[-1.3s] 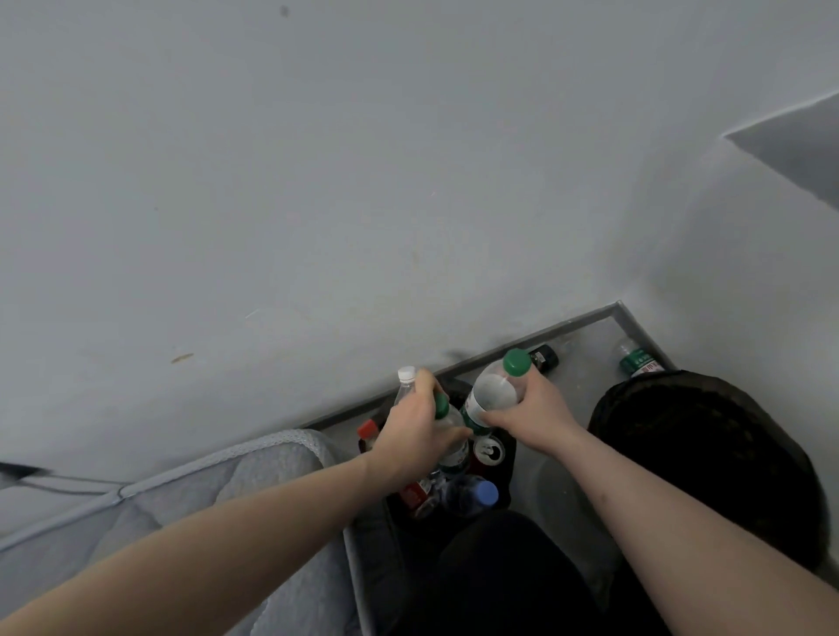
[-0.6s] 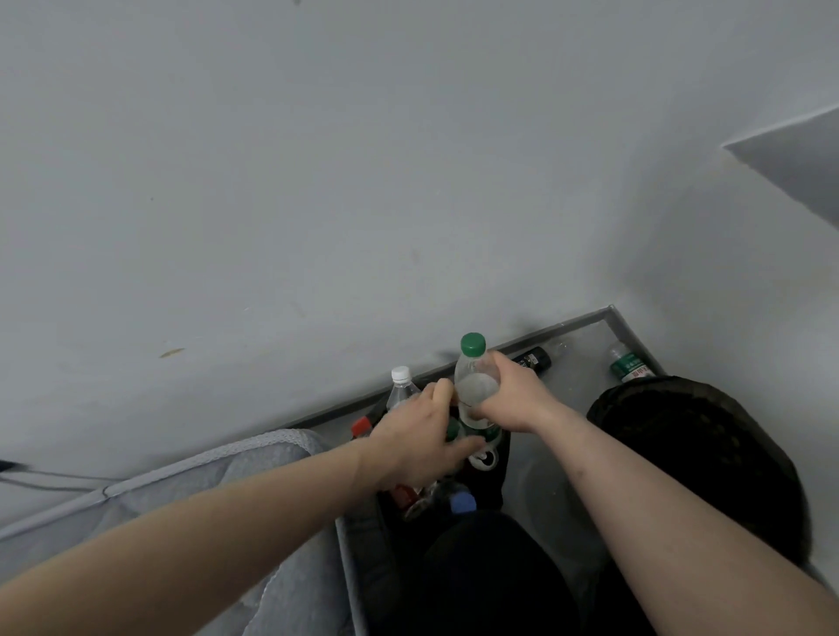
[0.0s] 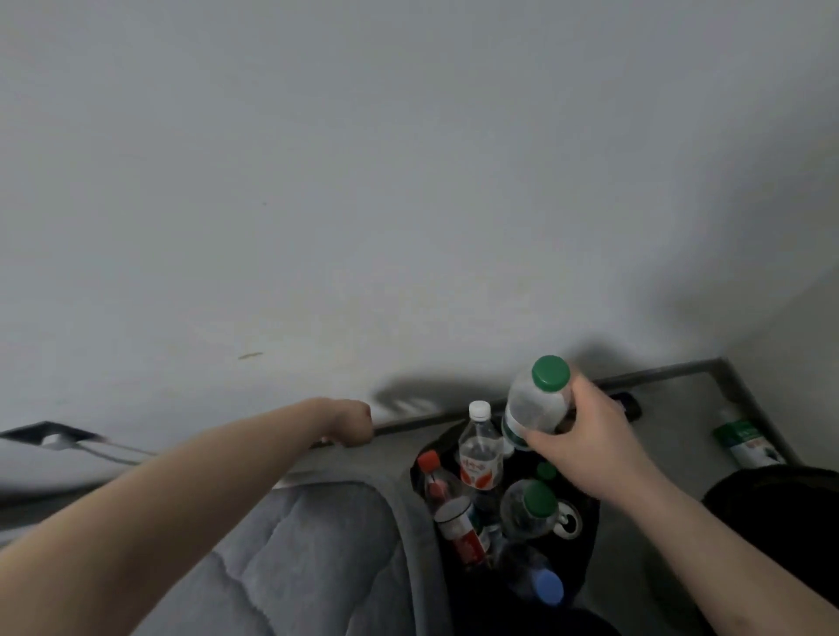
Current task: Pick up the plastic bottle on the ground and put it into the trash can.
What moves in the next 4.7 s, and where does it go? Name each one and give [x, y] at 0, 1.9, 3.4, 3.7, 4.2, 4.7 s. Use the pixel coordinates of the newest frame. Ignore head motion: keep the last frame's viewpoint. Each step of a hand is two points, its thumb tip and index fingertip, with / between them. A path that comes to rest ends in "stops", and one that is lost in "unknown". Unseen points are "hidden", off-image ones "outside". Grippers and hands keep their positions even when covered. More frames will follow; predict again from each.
clear water bottle with green cap: [536, 404] [510, 419] [715, 475] [702, 474] [702, 475] [693, 473]
clear bottle with white cap and red-white label: hidden [346, 490] [552, 440] [547, 443] [527, 443] [500, 361]
left hand: [363, 429]/[353, 440] [350, 470]/[357, 468] [547, 410]/[562, 393] [542, 407]/[543, 388] [507, 401]/[501, 378] [508, 376]/[503, 346]
right hand: [522, 430]/[536, 389] [501, 440]/[505, 409] [688, 505]/[723, 449] [682, 504]/[714, 447] [682, 506]/[713, 448] [670, 502]/[702, 445]

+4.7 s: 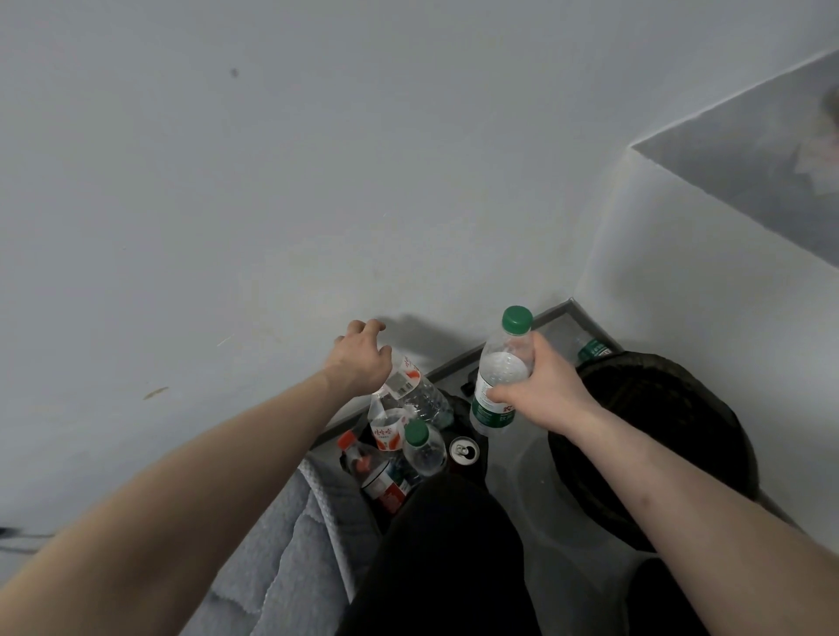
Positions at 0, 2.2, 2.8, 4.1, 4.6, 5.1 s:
clear water bottle with green cap: [502, 368] [428, 366] [426, 368] [432, 374] stops
dark bottle with black cap: [481, 369] [481, 369] [481, 369] [493, 363] [508, 364] [547, 277]
clear water bottle with green cap: [593, 350] [593, 350] [593, 350] hidden [604, 380] [622, 284]
left hand: [384, 346]/[379, 325] [438, 507]/[429, 508] [437, 532]/[440, 549] [528, 367]/[512, 364] [527, 381]/[525, 373] [559, 307]/[572, 293]
right hand: [492, 392]/[505, 348] [443, 391]/[439, 359] [471, 406]/[465, 361] unknown

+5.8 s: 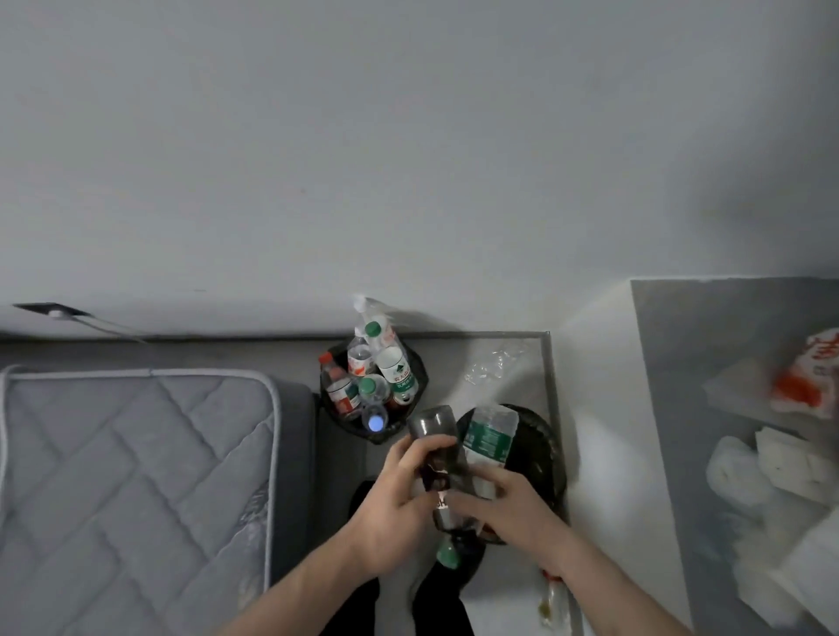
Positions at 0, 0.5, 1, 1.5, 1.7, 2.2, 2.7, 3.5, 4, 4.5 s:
dark bottle with black cap: [440, 462] [343, 415] [340, 424] [336, 409] [334, 406] [325, 394] [338, 362] [340, 370] [309, 345] [303, 348]
clear water bottle with green cap: [480, 469] [371, 455] [399, 453] [394, 419] [388, 414] stops
left hand: [436, 495]/[458, 441] [347, 446]/[337, 396] [329, 408]/[333, 403] [333, 402]/[340, 399] [329, 397]/[336, 390] [317, 385]/[322, 377] [327, 340]/[331, 337] [331, 338]/[325, 318] [330, 376]/[330, 359] [314, 361]/[317, 352]
right hand: [444, 501]/[444, 474] [377, 422]/[351, 439] [387, 446]/[400, 451] [387, 396]/[397, 415] [393, 390]/[394, 409] [400, 396]/[395, 406] [401, 391]/[397, 406] [406, 389]/[400, 405] stops

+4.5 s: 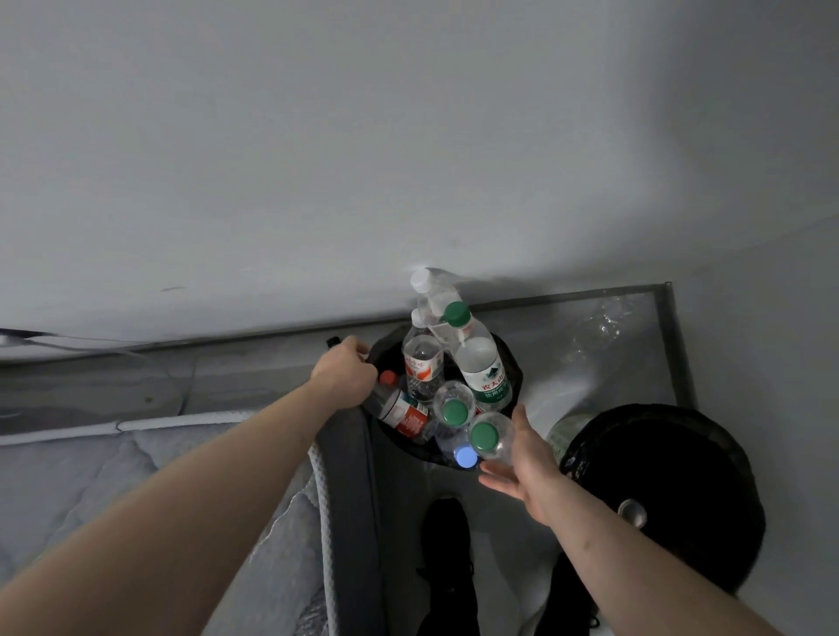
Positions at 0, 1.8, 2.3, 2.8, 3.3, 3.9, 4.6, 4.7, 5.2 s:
dark bottle with black cap: [343, 351] [304, 348] [368, 355] [405, 384] [410, 384] [407, 391] stops
clear water bottle with green cap: [492, 437] [497, 435] [492, 431] [493, 425] [492, 425] [499, 424] [496, 399] [498, 397] [512, 388]
left hand: [362, 371]/[364, 354] [303, 349]/[326, 343] [343, 384]/[378, 360] [392, 404]/[419, 389] [393, 395]/[409, 392] [386, 390]/[417, 361] [476, 389]/[504, 352] [482, 385]/[505, 345] [485, 373]/[513, 337]
right hand: [516, 404]/[500, 426] [475, 471]/[512, 414] [482, 480]/[534, 410] [483, 467]/[514, 410] [477, 474]/[499, 421] [487, 463]/[518, 394] [481, 425]/[497, 385] [479, 431]/[496, 388] [479, 424]/[519, 392]

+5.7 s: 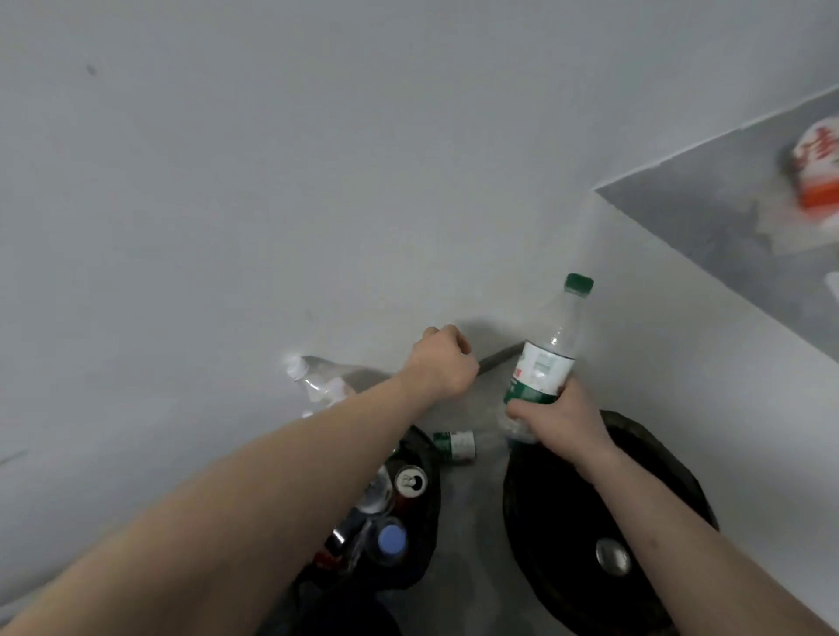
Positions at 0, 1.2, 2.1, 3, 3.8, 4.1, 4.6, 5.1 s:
clear water bottle with green cap: [460, 446] [456, 432] [281, 560] [323, 537] [552, 542] [573, 516] stops
clear water bottle with green cap: [545, 361] [575, 475] [409, 456] [508, 452] [508, 452] [508, 452] [508, 452] [522, 435]
left hand: [460, 363]/[463, 351] [483, 398]/[427, 355] [262, 504]/[222, 483] [296, 459]/[254, 433] [591, 490]/[574, 456] [519, 402]/[517, 390] [490, 475]/[488, 466] [499, 471]/[507, 459]
right hand: [509, 415]/[523, 398] [553, 472]/[565, 409] [399, 458]/[379, 405] [477, 456]/[457, 427] [668, 484]/[640, 451] [652, 445]/[629, 412] [526, 378]/[521, 372] [500, 387]/[507, 392]

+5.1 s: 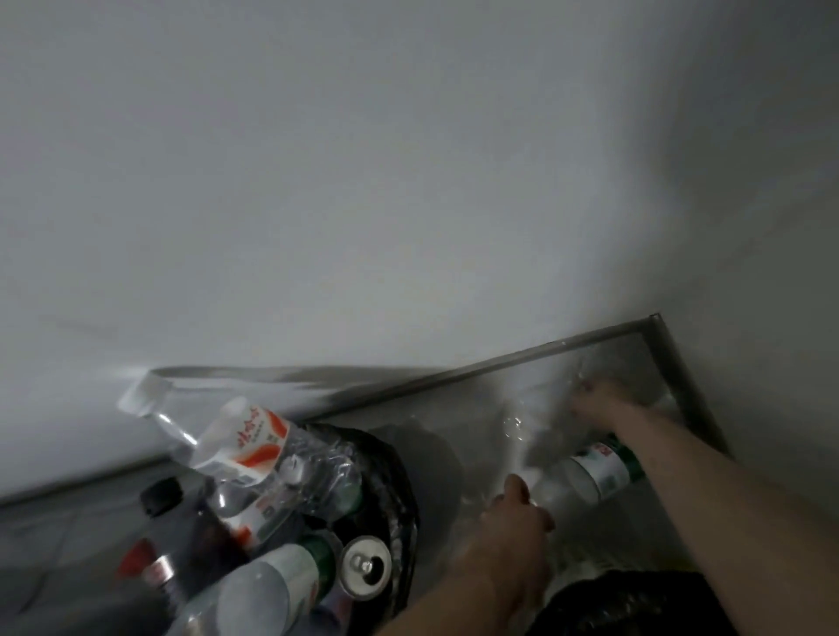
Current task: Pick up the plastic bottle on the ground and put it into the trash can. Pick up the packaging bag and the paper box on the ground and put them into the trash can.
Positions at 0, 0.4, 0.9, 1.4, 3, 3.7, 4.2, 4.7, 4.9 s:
clear water bottle with green cap: [583, 477] [534, 507] [279, 549] [259, 606] hidden hidden hidden hidden hidden
clear plastic wrapper: [551, 409] [656, 386] outside outside outside stops
left hand: [522, 554]/[543, 527] [499, 551]/[534, 520] [152, 589]/[227, 521] outside/[182, 559] unknown
right hand: [567, 395]/[578, 398] [721, 406]/[697, 360] outside outside unknown

